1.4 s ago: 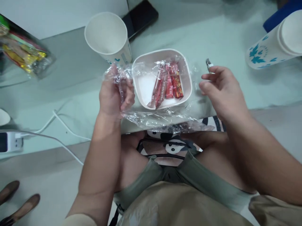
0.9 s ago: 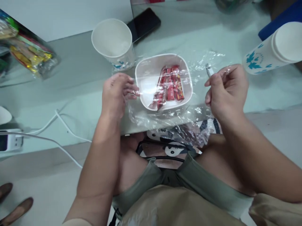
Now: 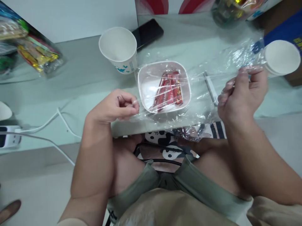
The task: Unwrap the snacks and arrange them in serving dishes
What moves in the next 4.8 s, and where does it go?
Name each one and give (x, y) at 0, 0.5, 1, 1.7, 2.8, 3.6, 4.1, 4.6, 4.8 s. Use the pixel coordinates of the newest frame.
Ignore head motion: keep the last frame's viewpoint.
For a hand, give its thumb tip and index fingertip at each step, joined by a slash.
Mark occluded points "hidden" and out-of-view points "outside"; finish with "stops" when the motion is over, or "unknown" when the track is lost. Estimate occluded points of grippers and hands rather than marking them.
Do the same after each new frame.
clear plastic wrap sheet: (189, 91) (174, 99) (164, 91) (174, 101) (165, 101) (195, 95) (188, 100) (171, 118) (174, 125)
left hand: (143, 108)/(138, 109) (138, 85)/(136, 88) (135, 85)/(130, 84) (127, 91)/(128, 88) (137, 91)/(128, 66) unknown
right hand: (235, 70)/(241, 76) (221, 76)/(222, 80) (191, 99)/(199, 96) (212, 97)/(219, 105) (206, 101)/(209, 85) (194, 102)/(201, 102) (207, 103)/(216, 78) (191, 119)/(186, 119) (198, 121)/(195, 126)

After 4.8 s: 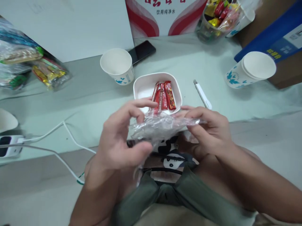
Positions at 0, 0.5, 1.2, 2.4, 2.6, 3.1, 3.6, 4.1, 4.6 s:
clear plastic wrap sheet: (160, 126) (163, 119) (166, 121) hidden hidden hidden hidden hidden hidden
bundle of yellow and green snack sticks: (50, 73) (50, 73) (50, 73) (50, 73) (50, 73) (53, 79) (66, 76) (143, 107) (168, 116)
left hand: (159, 144)/(152, 125) (159, 115)/(155, 114) (152, 115)/(151, 108) (59, 106)/(59, 112) (40, 108)/(40, 115) (42, 109)/(42, 118) (26, 107)/(38, 114) (133, 123)/(140, 95) (177, 129)/(172, 105)
right hand: (183, 122)/(181, 126) (172, 120)/(174, 121) (170, 118)/(176, 113) (88, 51)/(101, 63) (50, 68)/(43, 69) (65, 94)/(59, 86) (76, 96)/(77, 93) (157, 111)/(163, 89) (173, 101)/(170, 96)

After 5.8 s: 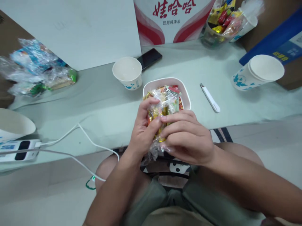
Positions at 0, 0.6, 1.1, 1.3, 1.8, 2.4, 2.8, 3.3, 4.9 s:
bundle of yellow and green snack sticks: (163, 112) (169, 114) (156, 105) (158, 104) (129, 91) (156, 101) (167, 101) (187, 85) (171, 90)
white utility knife: (210, 98) (210, 98) (224, 80) (196, 104) (187, 127) (206, 94) (210, 97) stops
right hand: (162, 146)/(163, 149) (206, 95)/(207, 88) (218, 93)/(217, 97) (198, 117)/(189, 106) (193, 132)/(181, 124) (206, 95)/(206, 91) (167, 111)/(159, 96) (178, 95)/(177, 86) (179, 80)/(159, 82)

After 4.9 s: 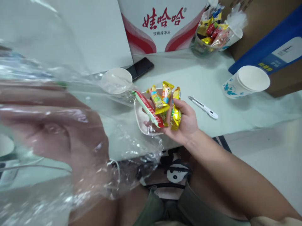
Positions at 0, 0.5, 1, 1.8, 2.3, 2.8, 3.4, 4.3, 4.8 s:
bundle of yellow and green snack sticks: (163, 105) (158, 111) stops
clear plastic wrap sheet: hidden (96, 132) (115, 131) (176, 127) (181, 119) (186, 107) (169, 126) (160, 122) (175, 115)
right hand: (169, 98)/(150, 96) (167, 112)/(168, 95) (168, 122)/(167, 110) (209, 65)/(171, 85) (186, 104)/(191, 99) (205, 101)/(209, 100) (194, 108)/(191, 107) (191, 105)/(189, 109) (218, 100)/(214, 100)

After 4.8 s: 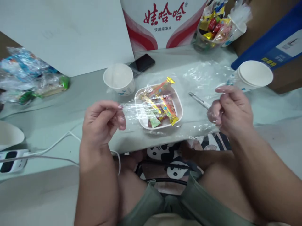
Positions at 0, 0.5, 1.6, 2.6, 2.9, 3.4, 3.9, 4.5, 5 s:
clear plastic wrap sheet: (172, 107) (168, 104) (162, 111) (172, 119) (172, 103) (168, 117) (168, 142) (166, 118) (162, 129)
left hand: (123, 111)/(120, 109) (116, 110)/(118, 109) (132, 110)/(116, 91) (130, 113)/(138, 90) (166, 117)/(168, 113) (158, 118)/(161, 113) (139, 108)/(152, 126) (156, 125)/(152, 107) (153, 124)/(148, 115)
right hand: (215, 92)/(211, 93) (238, 117)/(212, 122) (206, 102)/(215, 96) (172, 127)/(173, 129) (180, 116)/(174, 113) (179, 118)/(173, 107) (191, 126)/(177, 133) (173, 123)/(174, 123) (176, 127)/(175, 129)

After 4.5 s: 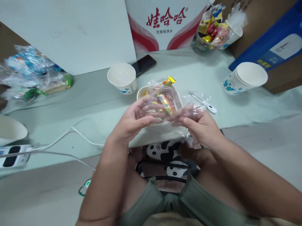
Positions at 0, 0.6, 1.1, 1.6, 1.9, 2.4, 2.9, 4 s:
clear plastic wrap sheet: (168, 113) (164, 123) (171, 121) (141, 69) (117, 78) hidden hidden hidden
plastic-wrapped green cracker pack: (56, 83) (56, 83) (56, 83) (56, 83) (56, 83) (56, 83) (56, 83) (145, 95)
left hand: (158, 118)/(155, 102) (156, 118)/(151, 111) (172, 127)/(173, 117) (122, 99)/(118, 106) (122, 103)/(118, 111) (115, 104)/(111, 112) (97, 106)/(91, 117) (118, 106)/(123, 88)
right hand: (174, 118)/(175, 118) (177, 121)/(176, 124) (170, 125)/(171, 123) (138, 78)/(147, 60) (124, 78)/(121, 76) (121, 82)/(121, 80) (94, 73)/(91, 67) (133, 128)/(127, 102)

